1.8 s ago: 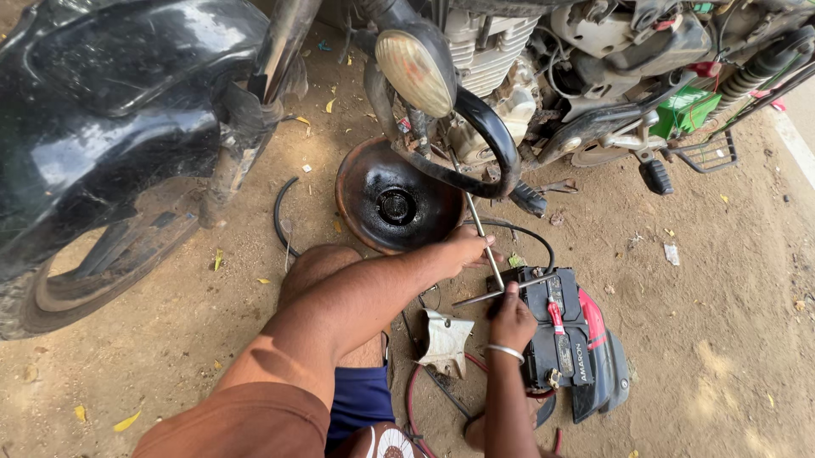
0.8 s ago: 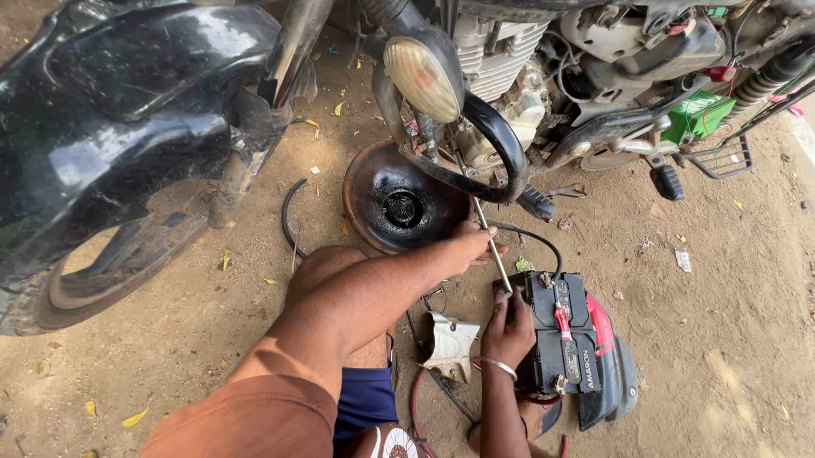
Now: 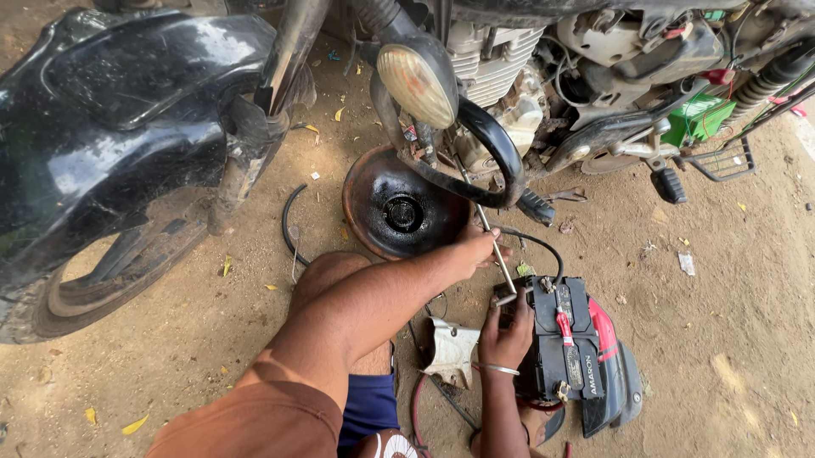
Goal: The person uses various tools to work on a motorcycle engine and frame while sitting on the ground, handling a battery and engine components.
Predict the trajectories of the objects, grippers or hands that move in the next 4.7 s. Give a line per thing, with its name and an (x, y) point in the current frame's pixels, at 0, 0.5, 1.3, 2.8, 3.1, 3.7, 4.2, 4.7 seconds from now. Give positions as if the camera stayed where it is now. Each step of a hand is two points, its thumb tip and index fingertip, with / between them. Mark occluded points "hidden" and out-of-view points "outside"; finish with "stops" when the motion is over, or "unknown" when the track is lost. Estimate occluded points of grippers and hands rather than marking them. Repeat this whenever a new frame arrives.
long T-handle socket wrench: (490, 235) (488, 230) (486, 233) (559, 207) (561, 181) (598, 179) (594, 187) (634, 218)
left hand: (497, 232)/(500, 239) (491, 221)/(491, 226) (487, 214)/(489, 222) (562, 205)/(568, 212) (557, 173)/(570, 176) (555, 186)/(564, 188) (546, 272)/(540, 258) (456, 271)/(450, 263)
right hand: (498, 304)/(520, 293) (489, 299)/(536, 281) (522, 277)/(499, 290) (565, 274)/(558, 296) (579, 227)/(582, 250) (610, 204)/(618, 211) (633, 226)/(614, 250) (660, 232)/(642, 261)

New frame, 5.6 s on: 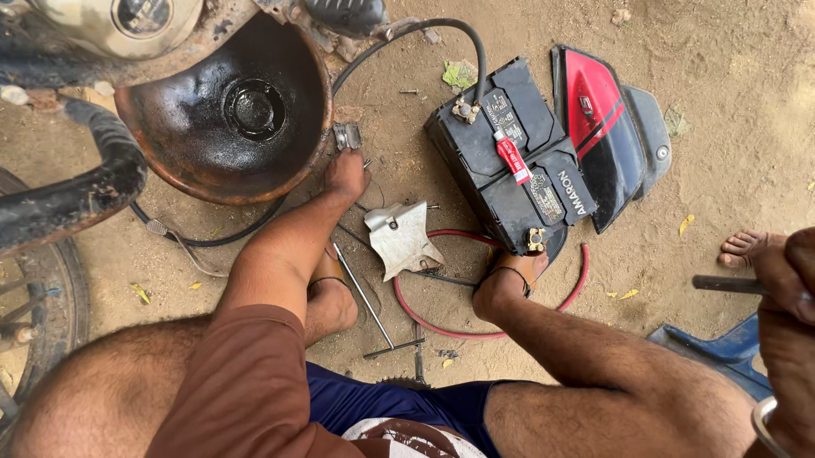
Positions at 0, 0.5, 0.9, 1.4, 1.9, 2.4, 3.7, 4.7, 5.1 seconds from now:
long T-handle socket wrench: (745, 285) (740, 310) (776, 331) (765, 283) (754, 238) (738, 217) hidden (547, 70) (521, 145)
small metal bolts: (365, 164) (384, 132) (419, 74) (414, 127) (372, 156) (365, 136) (307, 87) outside outside
left hand: (366, 174)/(358, 162) (379, 123)/(389, 125) (417, 83)/(418, 72) (412, 111)/(419, 129) (383, 164)/(376, 163) (364, 123)/(368, 130) (348, 70)/(340, 94) outside outside
right hand: outside outside outside/(812, 336) outside/(810, 340) outside/(810, 360) outside/(808, 342) outside outside (795, 159)/(779, 247)

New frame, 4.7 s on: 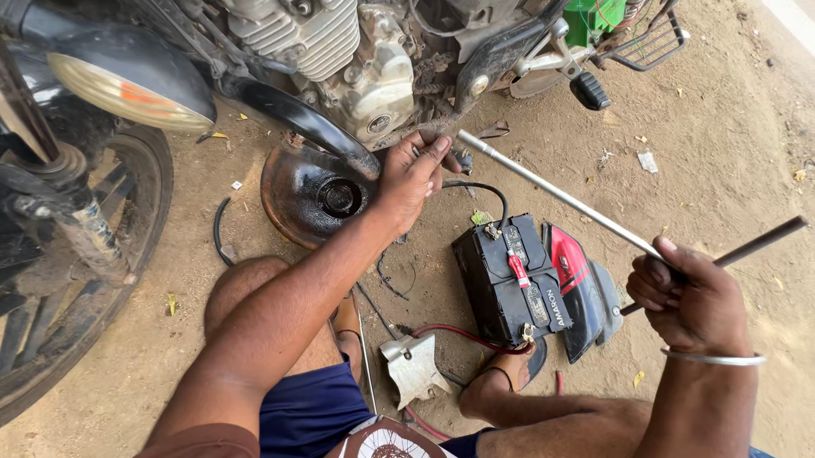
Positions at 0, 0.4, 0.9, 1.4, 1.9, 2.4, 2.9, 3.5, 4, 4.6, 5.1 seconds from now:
long T-handle socket wrench: (579, 206) (568, 220) (552, 220) (468, 202) (443, 199) (443, 198) (453, 169) (460, 166) (459, 167) (452, 165) (448, 163)
left hand: (442, 141)/(448, 144) (438, 135)/(444, 143) (437, 135)/(440, 141) (395, 114)/(418, 115) (392, 113)/(388, 101) (389, 115)/(383, 103) (455, 173)/(467, 189) (476, 185)/(488, 191) (474, 184)/(483, 188) (470, 176)/(482, 184) (464, 168)/(476, 178)
right hand: (672, 241)/(671, 278) (665, 256)/(664, 290) (643, 265)/(644, 298) (513, 253)/(512, 274) (466, 240)/(475, 261) (461, 238)/(476, 253) (494, 199)/(476, 222) (508, 233)/(524, 226) (491, 249)/(517, 230) (489, 248)/(520, 229) (503, 233)/(530, 223)

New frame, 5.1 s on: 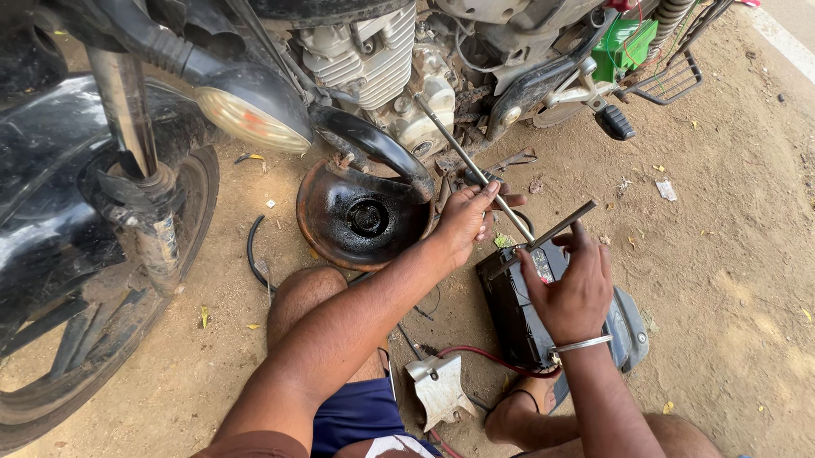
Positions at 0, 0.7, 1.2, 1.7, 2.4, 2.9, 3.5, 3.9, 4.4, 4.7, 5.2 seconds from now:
left hand: (494, 184)/(505, 193) (486, 173)/(502, 185) (489, 174)/(504, 185) (483, 166)/(498, 179) (474, 177)/(484, 188) (492, 186)/(509, 194) (496, 188)/(507, 202) (488, 184)/(496, 198) (488, 184)/(500, 199) (481, 180)/(494, 195) (468, 174)/(481, 188)
right hand: (539, 242)/(564, 233) (516, 263)/(563, 219) (548, 242)/(553, 231) (575, 245)/(560, 258) (517, 252)/(517, 240) (527, 238)/(516, 230) (539, 235)/(539, 245) (508, 262)/(567, 219) (539, 249)/(523, 262) (520, 262)/(542, 243) (532, 254)/(565, 239)

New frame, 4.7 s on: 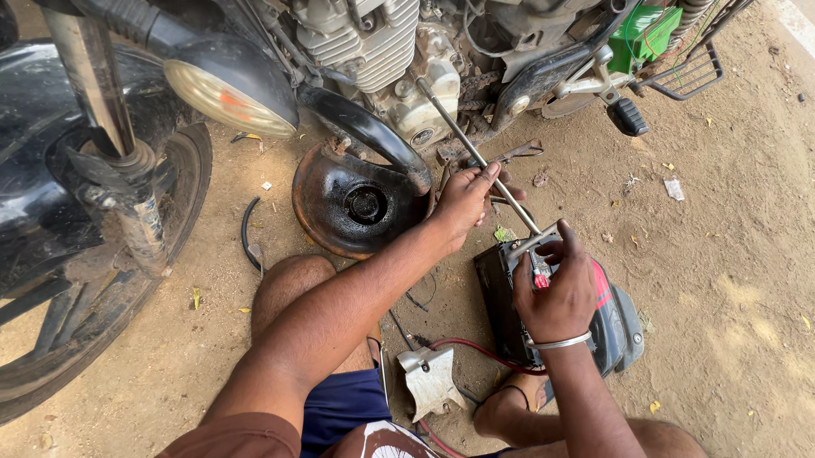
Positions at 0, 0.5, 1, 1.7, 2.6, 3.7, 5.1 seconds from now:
long T-handle socket wrench: (486, 167) (481, 170) (479, 172) (477, 172) (467, 171) (474, 168) (478, 179)
left hand: (495, 166)/(507, 182) (483, 158)/(494, 174) (483, 161)/(495, 172) (483, 167)/(496, 179) (484, 170)/(498, 180) (493, 251)/(489, 236) (537, 270)/(504, 245)
right hand: (531, 252)/(556, 234) (545, 245)/(580, 231) (537, 234)/(521, 244) (516, 212)/(494, 222) (492, 226)/(495, 220) (510, 228)/(502, 195) (503, 228)/(511, 213)

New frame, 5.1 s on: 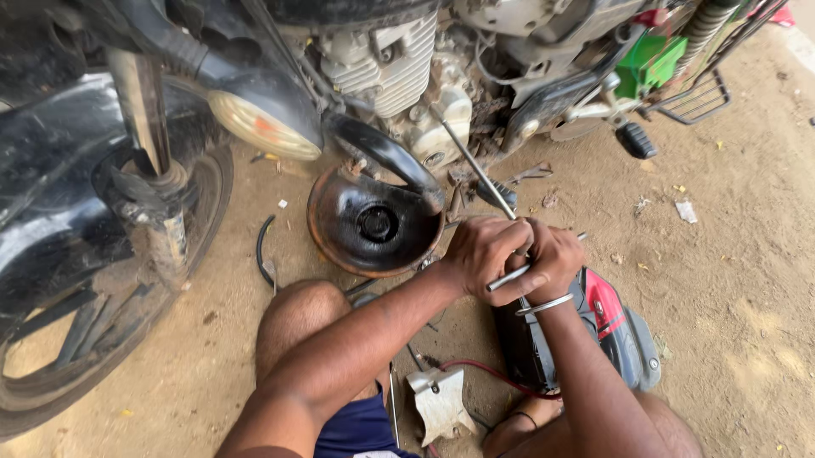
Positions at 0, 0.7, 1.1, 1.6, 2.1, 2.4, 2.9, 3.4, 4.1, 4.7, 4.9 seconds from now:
long T-handle socket wrench: (490, 187) (517, 200) (492, 217) (476, 219) (474, 218) (465, 228) (449, 229) (446, 221) (438, 216) (443, 209) (456, 201)
left hand: (547, 278)/(515, 253) (413, 188)/(417, 199) (359, 136)/(369, 136) (392, 135)/(394, 141) (391, 135)/(391, 137) (394, 137)/(392, 136) (390, 131)/(395, 138) (388, 133)/(390, 138) (392, 139)/(393, 148) (391, 148)/(389, 138) (406, 192)/(400, 189)
right hand: (514, 235)/(523, 221) (539, 245)/(548, 240) (535, 267)/(534, 263) (525, 264)/(518, 259) (518, 261)/(506, 258) (493, 267)/(493, 259) (472, 275)/(478, 263) (472, 273)/(480, 258) (464, 272)/(472, 257) (466, 256)/(473, 240) (478, 251)/(481, 246)

